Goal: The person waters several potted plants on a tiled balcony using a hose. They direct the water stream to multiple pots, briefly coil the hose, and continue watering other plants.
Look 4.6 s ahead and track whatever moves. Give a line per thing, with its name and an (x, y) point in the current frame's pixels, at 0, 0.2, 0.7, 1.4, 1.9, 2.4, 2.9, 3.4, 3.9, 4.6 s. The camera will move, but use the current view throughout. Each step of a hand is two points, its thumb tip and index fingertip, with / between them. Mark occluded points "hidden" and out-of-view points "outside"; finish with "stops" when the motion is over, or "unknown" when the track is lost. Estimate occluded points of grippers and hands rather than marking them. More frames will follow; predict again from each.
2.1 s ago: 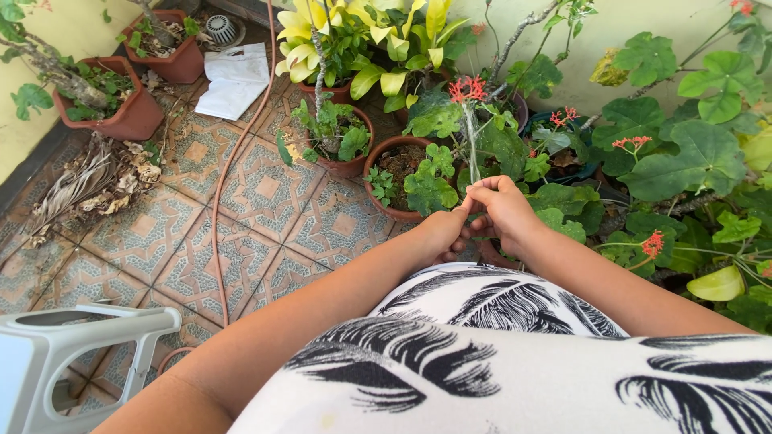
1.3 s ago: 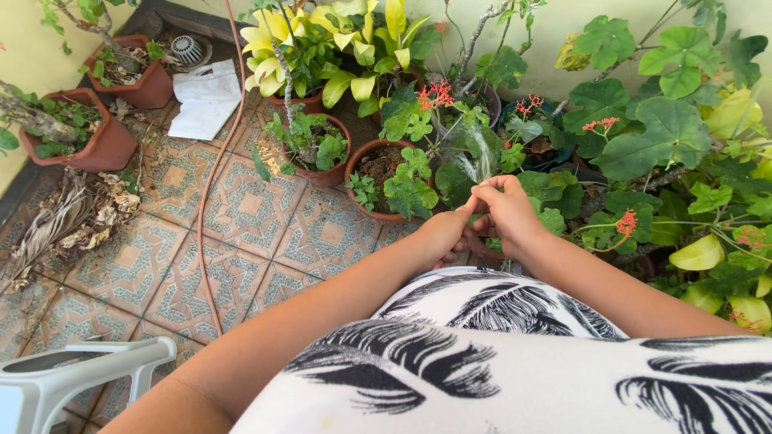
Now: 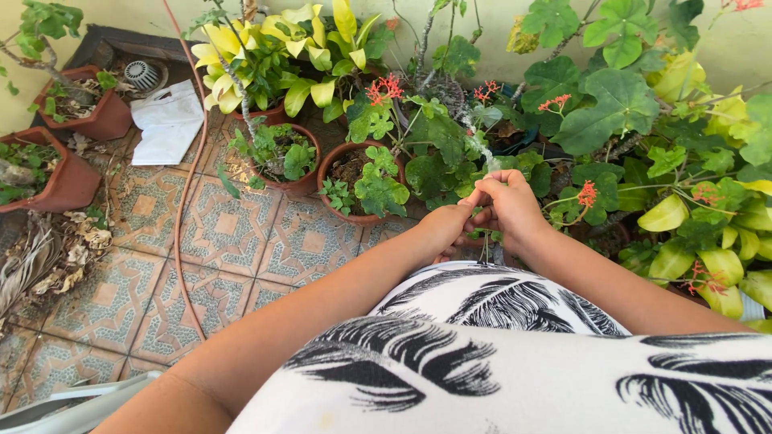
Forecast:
pink garden hose: (179, 229) (180, 228) (184, 212) (178, 187) (182, 177) (182, 184) (203, 192) (566, 374) outside outside
left hand: (469, 202)/(473, 229) (476, 206)/(479, 232) (496, 216)/(499, 242) (505, 226)/(501, 253) (508, 247)/(504, 274) (521, 257)/(513, 286) (559, 278)/(545, 310) (674, 336)/(654, 371) (765, 423)/outside outside
right hand: (476, 181)/(488, 179) (486, 185)/(496, 184) (506, 196)/(516, 197) (517, 207)/(527, 208) (523, 230)/(534, 232) (533, 243)/(545, 245) (578, 264)/(583, 263) (684, 317)/(685, 316) outside outside

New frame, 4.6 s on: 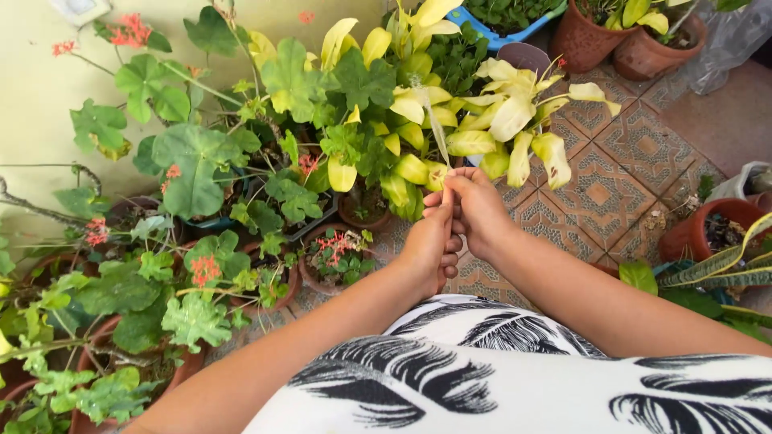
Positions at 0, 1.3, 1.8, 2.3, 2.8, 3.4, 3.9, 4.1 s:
pink garden hose: (454, 211) (473, 87) (474, 94) (473, 81) (429, 107) (402, 150) (406, 126) (412, 121)
left hand: (446, 198)/(460, 226) (465, 66)/(481, 86) (465, 65)/(481, 88) (464, 56)/(480, 77) (415, 91)/(439, 104) (387, 140)/(407, 146) (394, 112)/(415, 126) (413, 109)/(420, 132)
right hand: (448, 175)/(452, 174) (459, 49)/(461, 55) (462, 62)/(464, 66) (462, 47)/(465, 53) (409, 86)/(410, 92) (383, 135)/(384, 137) (382, 98)/(383, 98) (393, 90)/(395, 87)

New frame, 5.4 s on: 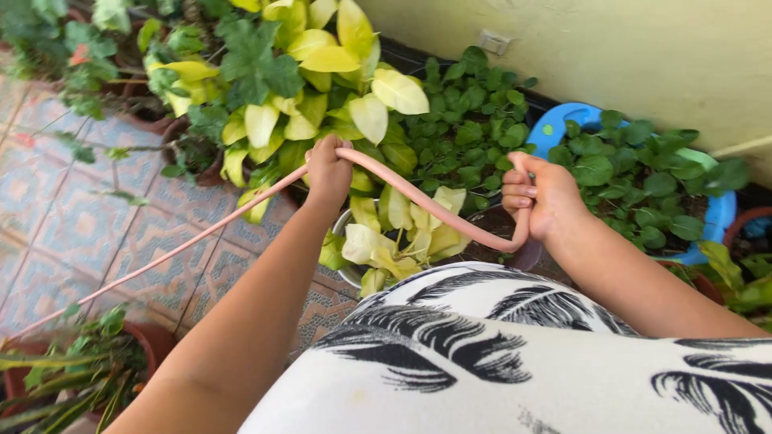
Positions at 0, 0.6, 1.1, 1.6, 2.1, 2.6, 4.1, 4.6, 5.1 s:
pink garden hose: (416, 195) (467, 157) (534, 105) (447, 202) (439, 237) (436, 274) (277, 414) outside outside
left hand: (347, 145)/(342, 157) (401, 135)/(400, 143) (508, 24)/(519, 9) (381, 137)/(378, 159) (360, 247)/(357, 251) (377, 266)/(370, 265) outside outside outside
right hand: (512, 156)/(520, 158) (530, 147)/(516, 145) (522, 132)/(517, 125) (526, 138)/(510, 139) (528, 135)/(515, 137) (500, 171)/(486, 168) (265, 286)/(263, 283) outside (57, 418)/(61, 415)

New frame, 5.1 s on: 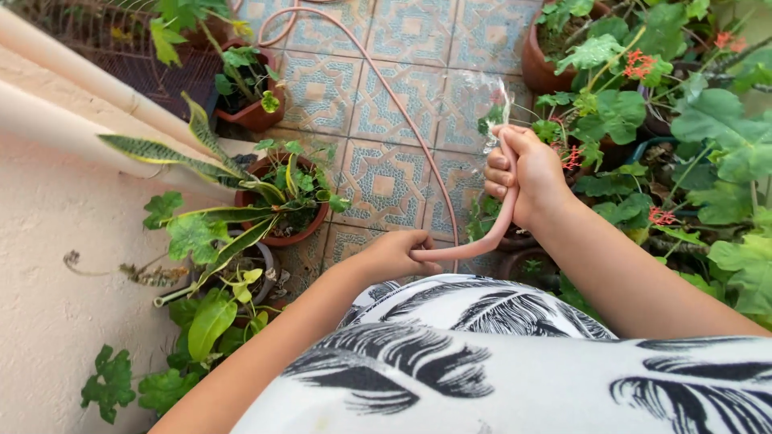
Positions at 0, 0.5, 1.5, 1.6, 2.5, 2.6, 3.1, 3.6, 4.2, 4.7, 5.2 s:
pink garden hose: (464, 251) (535, 218) (460, 170) (448, 183) (288, 169) (274, 165) (227, 156) (156, 141) (204, 150) (236, 159) (215, 144)
left hand: (436, 275)/(431, 261) (493, 252)/(500, 239) (421, 164)/(429, 152) (408, 180)/(415, 168) (277, 168)/(277, 162) (248, 163)/(249, 157) (195, 164)/(199, 160) (166, 157)/(167, 158) (172, 166)/(172, 165) (170, 175)/(176, 172) (162, 103)/(160, 102)
right hand: (504, 131)/(500, 130) (585, 98)/(579, 96) (441, 52)/(435, 54) (397, 78)/(394, 80) (204, 130)/(206, 132) (190, 133)/(195, 137) (163, 134)/(166, 139) (98, 117)/(99, 122) (104, 108)/(107, 112) (110, 102)/(116, 104) (152, 96)/(155, 100)

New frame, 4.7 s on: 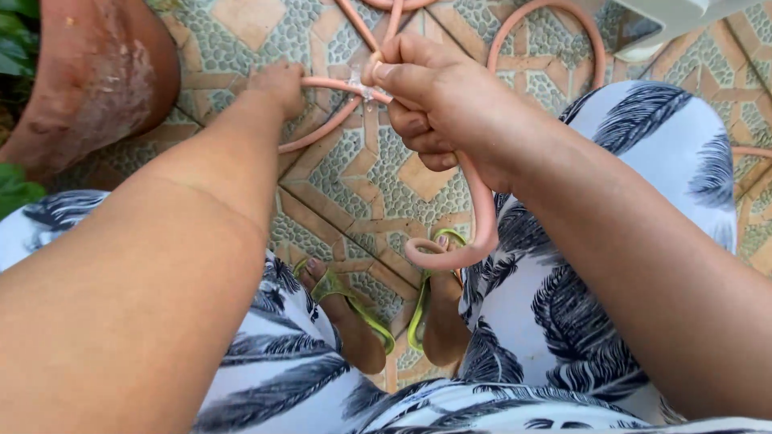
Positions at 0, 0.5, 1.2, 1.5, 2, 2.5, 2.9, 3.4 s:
pink garden hose: (476, 251) (504, 279) (541, 360) (584, 396) outside outside outside outside
left hand: (297, 92)/(304, 80) (417, 29)/(415, 24) (532, 154)/(554, 138) (568, 200)/(600, 177) outside outside outside outside
right hand: (369, 71)/(380, 87) (482, 117)/(480, 134) (644, 258)/(629, 255) outside outside outside outside outside

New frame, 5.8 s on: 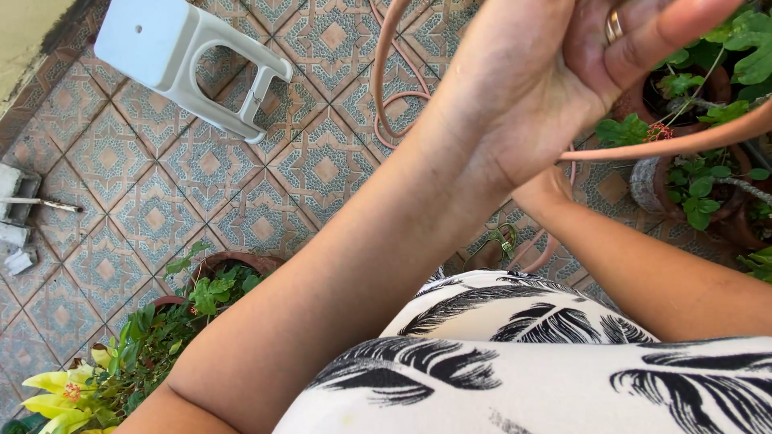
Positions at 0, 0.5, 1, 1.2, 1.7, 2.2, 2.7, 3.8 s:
pink garden hose: (615, 153) (590, 173) (493, 160) (471, 158) (494, 108) (515, 120) (552, 187) outside
right hand: (526, 178)/(524, 182) (527, 195)/(499, 200) (503, 187)/(497, 183) (494, 167)/(488, 169) (522, 29)/(522, 30) (661, 49)/(662, 42) outside outside

